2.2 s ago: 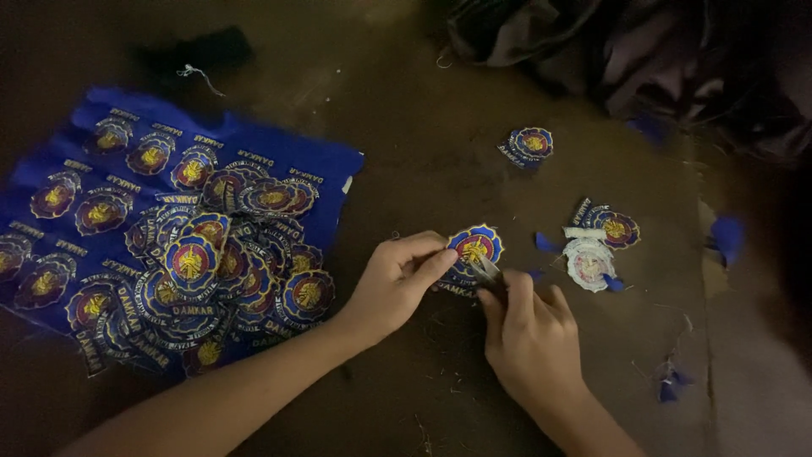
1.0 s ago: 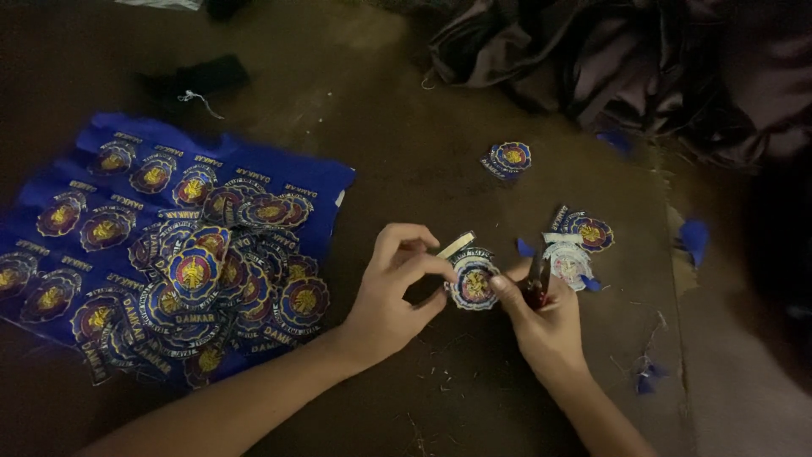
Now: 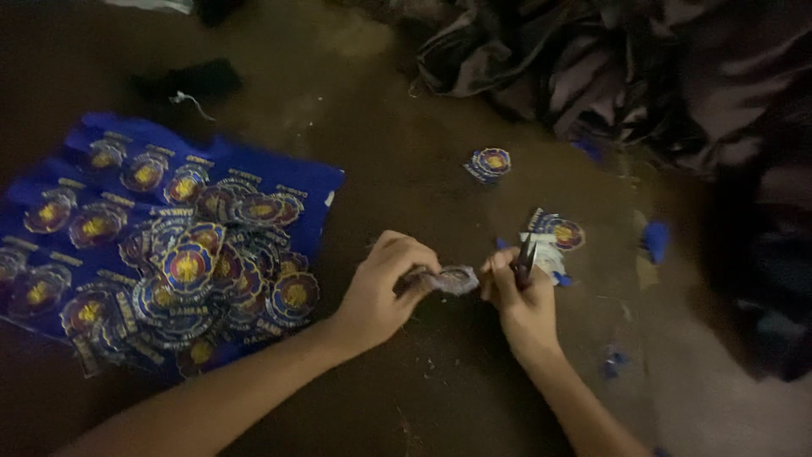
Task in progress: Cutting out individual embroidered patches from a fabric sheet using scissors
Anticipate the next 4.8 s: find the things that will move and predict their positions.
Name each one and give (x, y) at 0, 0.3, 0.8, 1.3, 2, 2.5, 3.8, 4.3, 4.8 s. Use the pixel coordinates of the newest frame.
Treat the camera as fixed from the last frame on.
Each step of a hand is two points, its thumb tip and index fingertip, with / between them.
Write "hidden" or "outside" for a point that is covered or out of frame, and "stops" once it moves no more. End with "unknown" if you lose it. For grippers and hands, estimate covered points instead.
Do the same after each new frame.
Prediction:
metal thread snips with red handle: (524, 263) (539, 276) (559, 295) (634, 294) hidden hidden (492, 312) (489, 317) (488, 320)
round embroidered DAMKAR patch: (450, 279) (451, 289) (327, 272) (244, 303) stops
round embroidered DAMKAR patch: (546, 255) (546, 255) (546, 255) (546, 255) (526, 262) (509, 255) (460, 265) (459, 267) (455, 272)
left hand: (437, 275)/(435, 274) (440, 281)/(449, 257) (311, 265)/(321, 262) (300, 241)/(300, 232) (429, 370)/(440, 343) (452, 277)/(488, 225) (434, 291)/(440, 278) (429, 285)/(433, 266) (429, 287)/(430, 279)
right hand: (496, 256)/(482, 274) (517, 271)/(509, 275) (546, 287)/(541, 290) (616, 293)/(624, 310) (523, 301)/(547, 285) (511, 296)/(521, 277) (457, 300)/(453, 302) (456, 303)/(453, 315) (458, 306)/(461, 312)

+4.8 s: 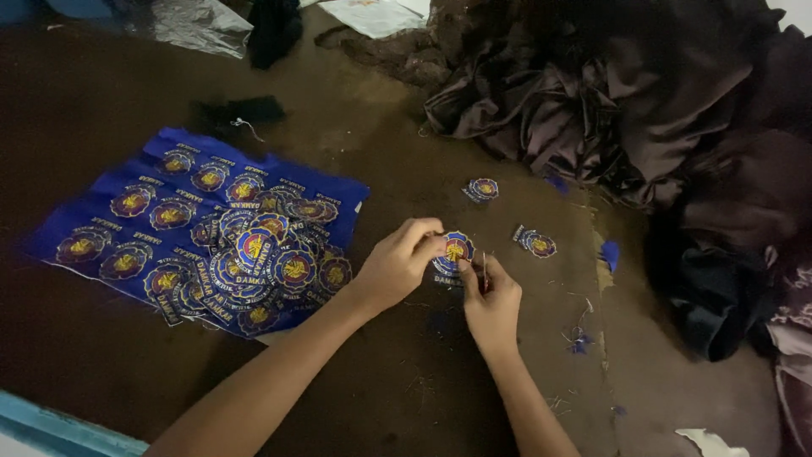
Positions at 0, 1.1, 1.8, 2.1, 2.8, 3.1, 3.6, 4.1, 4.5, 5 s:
metal thread snips with red handle: (485, 274) (443, 249) (441, 252) (440, 251) (441, 249) (439, 249) (477, 255) (494, 255) (503, 252) (477, 255)
round embroidered DAMKAR patch: (453, 254) (438, 225) (445, 227) (442, 228) (441, 230) (441, 230) (446, 227) (461, 229) (469, 228) (449, 230)
left hand: (444, 248)/(444, 243) (419, 227)/(415, 225) (426, 225)/(418, 230) (422, 228)/(418, 234) (420, 229)/(415, 236) (420, 227)/(415, 235) (420, 226)/(416, 229) (411, 222)/(428, 235) (418, 223)/(423, 230) (428, 235)/(430, 232)
right hand: (463, 265)/(464, 270) (445, 268)/(463, 255) (435, 261)/(460, 274) (435, 262)/(461, 277) (435, 262)/(458, 271) (437, 260)/(460, 268) (452, 255)/(452, 277) (468, 252)/(462, 259) (474, 252)/(469, 255) (456, 257)/(455, 275)

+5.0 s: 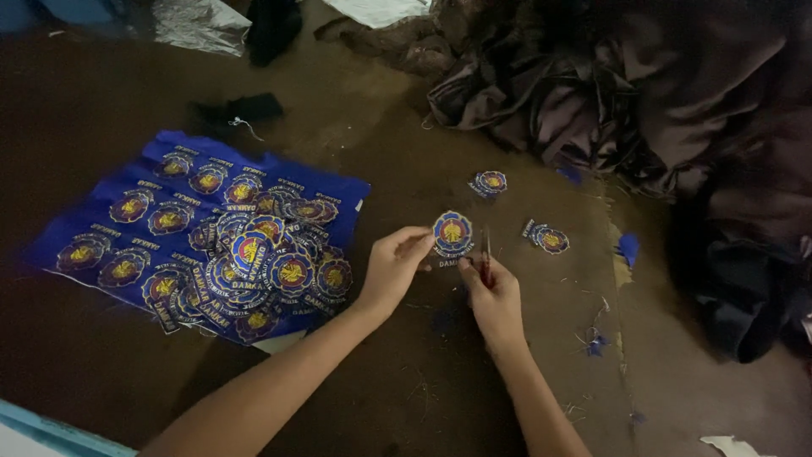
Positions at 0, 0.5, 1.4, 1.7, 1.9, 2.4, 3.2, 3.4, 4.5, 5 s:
metal thread snips with red handle: (486, 260) (454, 252) (447, 249) (447, 248) (447, 250) (446, 249) (445, 256) (441, 256) (462, 250) (513, 252)
round embroidered DAMKAR patch: (452, 236) (437, 228) (432, 222) (430, 220) (431, 222) (434, 225) (437, 226) (438, 228) (433, 227) (482, 232)
left hand: (432, 240)/(435, 236) (427, 231)/(428, 226) (422, 219)/(422, 217) (419, 219)/(420, 216) (421, 223)/(421, 218) (423, 229)/(426, 228) (422, 225)/(423, 224) (422, 226)/(425, 227) (419, 218)/(420, 213) (452, 253)/(452, 246)
right hand: (463, 263)/(462, 283) (452, 263)/(469, 260) (449, 265)/(464, 257) (447, 266)/(462, 256) (448, 265)/(463, 255) (445, 267)/(461, 264) (443, 270)/(457, 269) (440, 273)/(456, 270) (450, 260)/(469, 254) (476, 250)/(477, 267)

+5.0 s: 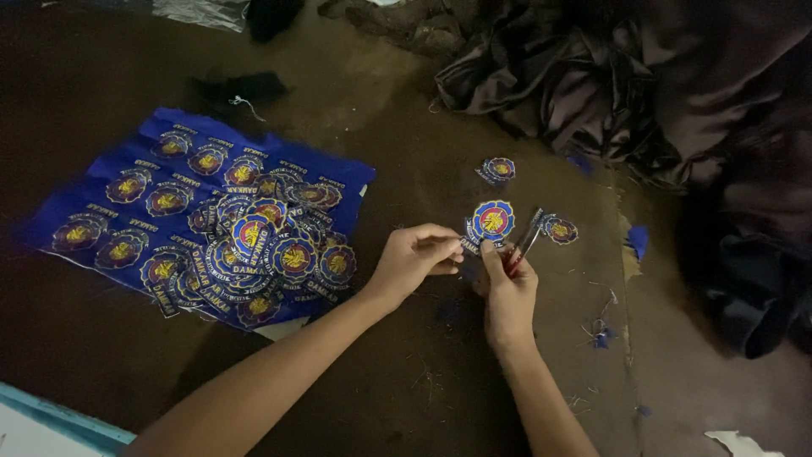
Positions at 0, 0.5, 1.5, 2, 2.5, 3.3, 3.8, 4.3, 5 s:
metal thread snips with red handle: (523, 245) (465, 245) (460, 246) (499, 248) (527, 245) (464, 247) stops
round embroidered DAMKAR patch: (491, 223) (449, 230) (440, 228) (463, 225) (477, 238) (454, 209) (437, 196) stops
left hand: (458, 244)/(458, 237) (442, 229)/(444, 225) (440, 227)/(444, 224) (443, 238)/(441, 238) (460, 246)/(451, 230) (438, 222)/(444, 217) (427, 215)/(428, 204) (436, 220)/(424, 197) (436, 221)/(418, 195)
right hand: (484, 242)/(484, 259) (455, 254)/(472, 260) (454, 254)/(465, 264) (481, 245)/(468, 258) (486, 247)/(482, 256) (462, 265)/(481, 264) (460, 265)/(481, 266) (457, 268)/(474, 259) (460, 264)/(479, 256)

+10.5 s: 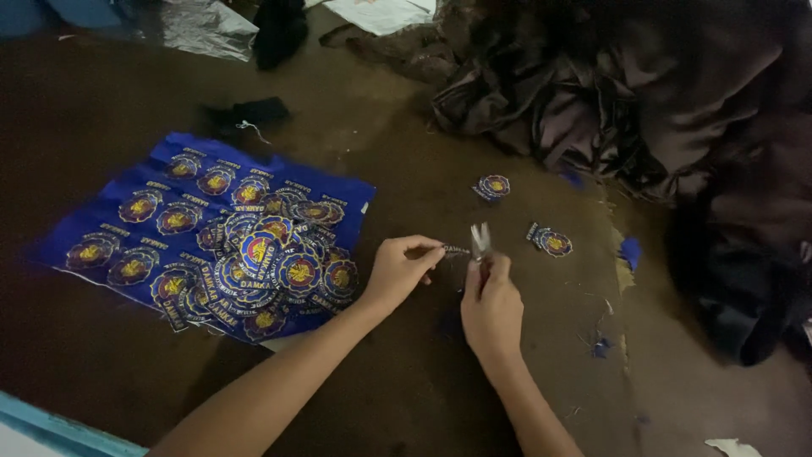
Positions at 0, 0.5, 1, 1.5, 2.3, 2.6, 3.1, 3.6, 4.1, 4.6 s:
metal thread snips with red handle: (482, 250) (454, 265) (453, 265) (454, 265) (453, 263) (454, 261) (455, 262) (455, 259) (491, 252) (516, 267)
round embroidered DAMKAR patch: (452, 249) (447, 238) (446, 237) (448, 235) (449, 239) (450, 237) (452, 240) (454, 238) (445, 220) (465, 239)
left hand: (442, 253)/(443, 249) (437, 245)/(435, 241) (436, 243)/(434, 240) (437, 240)/(436, 239) (434, 248)/(438, 243) (434, 247)/(438, 241) (436, 246)/(442, 243) (438, 245)/(444, 239) (439, 248)/(439, 248) (450, 272)/(450, 267)
right hand: (478, 265)/(486, 263) (446, 282)/(464, 282) (444, 283)/(464, 281) (444, 282)/(462, 282) (453, 283)/(462, 283) (454, 283)/(464, 281) (457, 281)/(462, 282) (458, 280)/(466, 279) (482, 269)/(480, 266) (478, 270)/(477, 266)

